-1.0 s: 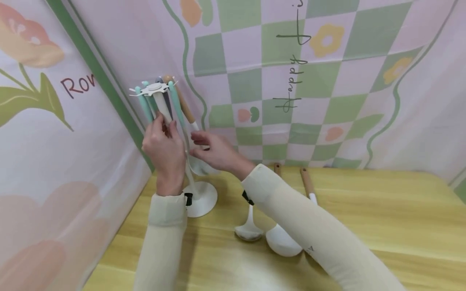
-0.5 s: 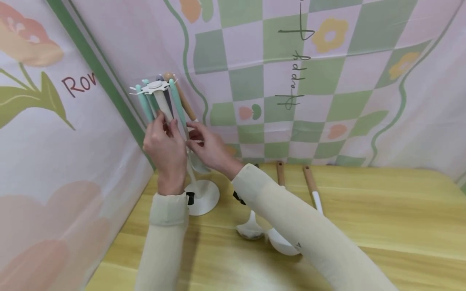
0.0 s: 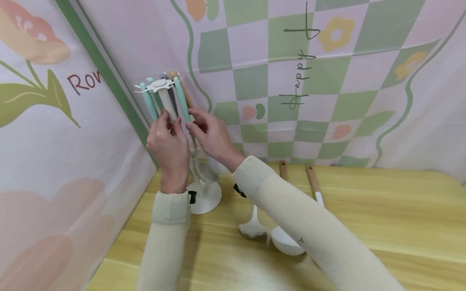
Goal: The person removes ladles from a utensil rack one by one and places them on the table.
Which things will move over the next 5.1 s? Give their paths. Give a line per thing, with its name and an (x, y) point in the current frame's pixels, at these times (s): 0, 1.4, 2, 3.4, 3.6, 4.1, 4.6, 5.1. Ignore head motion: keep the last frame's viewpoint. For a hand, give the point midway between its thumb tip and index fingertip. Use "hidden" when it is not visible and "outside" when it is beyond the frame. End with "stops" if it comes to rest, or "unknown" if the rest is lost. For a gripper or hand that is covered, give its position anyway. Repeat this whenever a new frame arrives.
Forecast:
white ladle with teal handle: (191, 136) (194, 136) (192, 135) (255, 151) (275, 156) (314, 173) (346, 187) (361, 210)
right hand: (197, 116) (196, 113) (193, 103) (252, 112) (271, 118) (308, 135) (337, 148) (352, 169)

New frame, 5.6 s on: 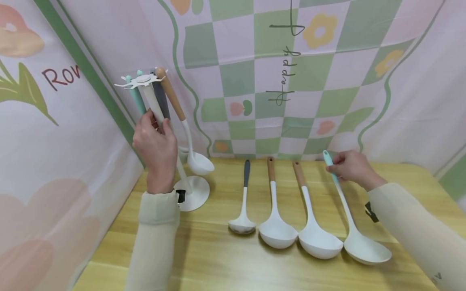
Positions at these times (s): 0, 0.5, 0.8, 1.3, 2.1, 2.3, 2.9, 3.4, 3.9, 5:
white ladle with teal handle: (346, 207) (342, 209) (341, 210) (337, 212) (336, 211) (336, 211) (337, 211) (337, 211) (336, 211) (320, 177)
right hand: (339, 169) (338, 172) (337, 175) (332, 179) (331, 180) (331, 180) (331, 180) (331, 180) (331, 181) (319, 159)

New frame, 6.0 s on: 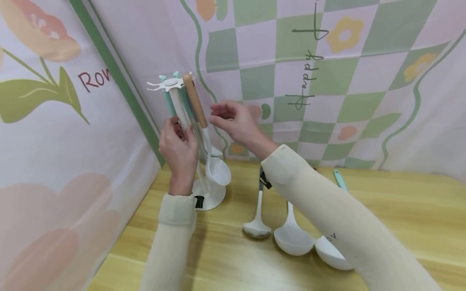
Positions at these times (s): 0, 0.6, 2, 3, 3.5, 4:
white ladle with wooden handle: (206, 133) (205, 133) (206, 132) (248, 142) (288, 156) (340, 176)
right hand: (221, 113) (207, 104) (205, 93) (246, 103) (277, 121) (323, 134)

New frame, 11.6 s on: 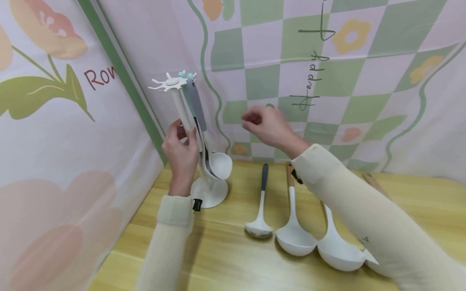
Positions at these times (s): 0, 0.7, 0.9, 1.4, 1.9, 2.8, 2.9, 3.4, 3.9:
white ladle with gray-blue handle: (205, 135) (204, 134) (203, 134) (203, 133) (207, 133) (241, 140) (250, 139) (297, 145) (345, 166)
right hand: (253, 123) (210, 109) (209, 109) (209, 108) (211, 108) (244, 110) (253, 111) (299, 117) (345, 134)

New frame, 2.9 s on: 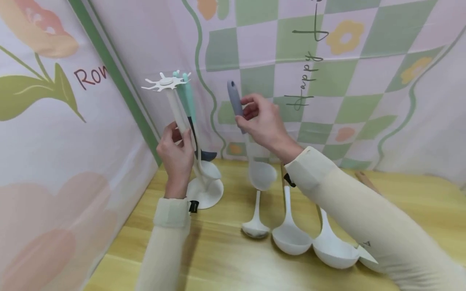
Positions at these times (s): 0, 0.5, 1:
white ladle with gray-blue handle: (245, 139) (292, 145) (339, 165)
right hand: (248, 111) (294, 117) (338, 133)

